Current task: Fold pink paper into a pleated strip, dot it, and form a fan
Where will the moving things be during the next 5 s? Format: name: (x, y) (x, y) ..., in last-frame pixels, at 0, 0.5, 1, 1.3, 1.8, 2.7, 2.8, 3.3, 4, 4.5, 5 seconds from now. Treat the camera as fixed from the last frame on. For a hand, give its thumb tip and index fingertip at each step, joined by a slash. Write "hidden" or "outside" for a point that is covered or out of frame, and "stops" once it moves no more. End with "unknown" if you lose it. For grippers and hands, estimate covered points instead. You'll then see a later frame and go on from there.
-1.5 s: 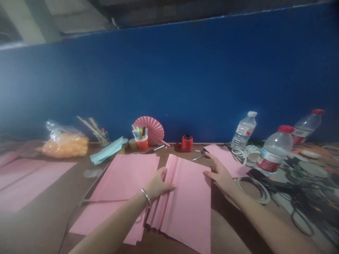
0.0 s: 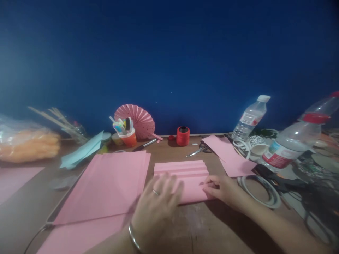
left hand: (172, 198)/(183, 182) (178, 211)/(189, 198) (178, 209)/(187, 197) (180, 209)/(186, 196) (178, 211)/(186, 197) (179, 210)/(185, 195) (180, 210)/(185, 195) (179, 210)/(185, 195) (178, 210)/(186, 196) (174, 208)/(180, 193) (175, 209)/(181, 192)
right hand: (205, 188)/(206, 191) (205, 184)/(206, 186) (207, 200)/(197, 188) (200, 214)/(191, 193) (200, 215)/(191, 193) (199, 208)/(191, 191) (198, 208)/(190, 191) (197, 211)/(191, 191) (197, 210)/(191, 192) (199, 212)/(191, 192) (201, 214)/(192, 193)

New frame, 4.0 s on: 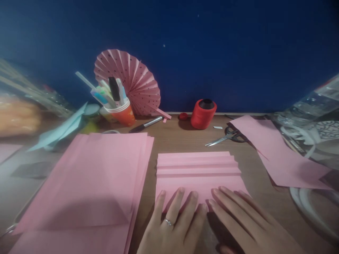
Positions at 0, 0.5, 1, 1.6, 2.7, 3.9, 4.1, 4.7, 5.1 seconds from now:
partly pleated pink paper sheet: (199, 181) (199, 181) (200, 181) (201, 181) (200, 182) (199, 187) stops
left hand: (190, 227)/(204, 209) (185, 223)/(194, 201) (186, 223)/(195, 199) (188, 225)/(195, 198) (186, 222)/(196, 200) (203, 245)/(214, 214) (202, 242)/(215, 214) stops
right hand: (223, 236)/(213, 205) (223, 235)/(213, 203) (225, 236)/(213, 204) (225, 235)/(213, 201) (226, 236)/(214, 204) (220, 236)/(211, 183) (220, 234)/(211, 182) unknown

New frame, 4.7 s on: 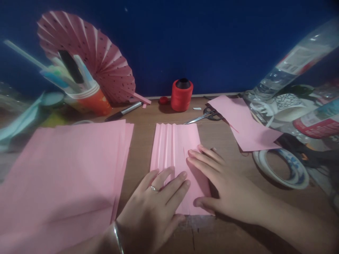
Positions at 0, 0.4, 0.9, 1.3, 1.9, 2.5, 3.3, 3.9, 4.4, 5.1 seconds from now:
partly pleated pink paper sheet: (179, 164) (179, 165) (179, 167) (181, 170) (180, 169) (179, 170) (181, 172) (181, 172) (182, 178) (183, 181)
left hand: (181, 208)/(192, 184) (181, 209)/(192, 185) (179, 212)/(190, 189) (176, 206)/(182, 202) (174, 202)/(178, 199) (176, 202)/(188, 195) (175, 212)/(188, 195) (173, 215)/(187, 195) (172, 214)/(188, 199) (184, 233)/(191, 197)

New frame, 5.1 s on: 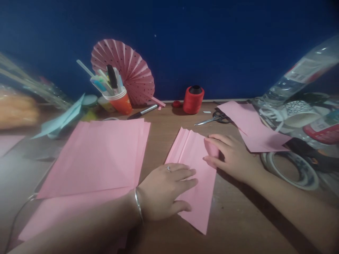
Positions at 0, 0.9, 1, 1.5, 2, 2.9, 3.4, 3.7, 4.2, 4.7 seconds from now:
partly pleated pink paper sheet: (193, 171) (192, 171) (191, 170) (192, 168) (191, 168) (189, 167) (188, 167) (188, 169) (187, 171) (190, 171)
left hand: (193, 211)/(200, 184) (193, 208)/(201, 181) (193, 209)/(201, 181) (185, 203)/(200, 180) (190, 207)/(204, 184) (188, 204)/(202, 184) (191, 206)/(200, 183) (192, 206)/(201, 184) (185, 202)/(204, 185) (193, 210)/(196, 190)
right hand: (207, 157)/(205, 138) (208, 156)/(205, 139) (208, 155)/(205, 138) (207, 155)/(205, 137) (207, 155)/(205, 137) (209, 161)/(203, 142) (202, 172)/(200, 144) (204, 165)/(202, 139) (207, 154)/(213, 127) (204, 224)/(197, 166)

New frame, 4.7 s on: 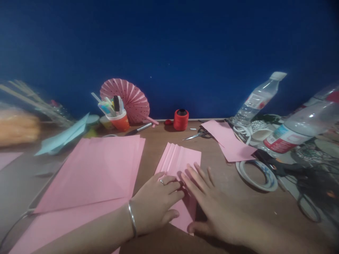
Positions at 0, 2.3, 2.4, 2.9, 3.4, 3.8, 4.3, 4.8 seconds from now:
partly pleated pink paper sheet: (179, 180) (185, 171) (185, 171) (185, 169) (182, 165) (175, 162) (176, 162) (176, 156)
left hand: (181, 215)/(184, 197) (171, 193)/(173, 180) (171, 195)/(173, 181) (172, 193)/(175, 179) (169, 186)/(173, 172) (165, 180)/(168, 164) (166, 181)/(166, 175) (159, 169)/(163, 170)

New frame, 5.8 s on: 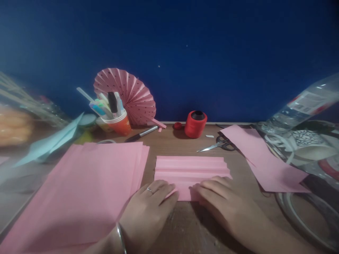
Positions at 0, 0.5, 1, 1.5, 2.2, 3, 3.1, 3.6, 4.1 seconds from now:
partly pleated pink paper sheet: (194, 179) (193, 179) (194, 179) (194, 179) (194, 179) (200, 191) stops
left hand: (168, 203)/(179, 197) (171, 203)/(180, 196) (170, 208)/(180, 194) (186, 236)/(186, 202) (185, 236)/(185, 203) (187, 246)/(194, 223) (188, 248)/(194, 224) (189, 250)/(195, 225) outside/(196, 222)
right hand: (207, 201)/(196, 193) (204, 207)/(191, 198) (202, 206)/(190, 199) (203, 206)/(190, 198) (204, 206)/(191, 199) (206, 200)/(209, 200) (206, 200)/(211, 202) (207, 199)/(213, 204) (205, 200)/(214, 205)

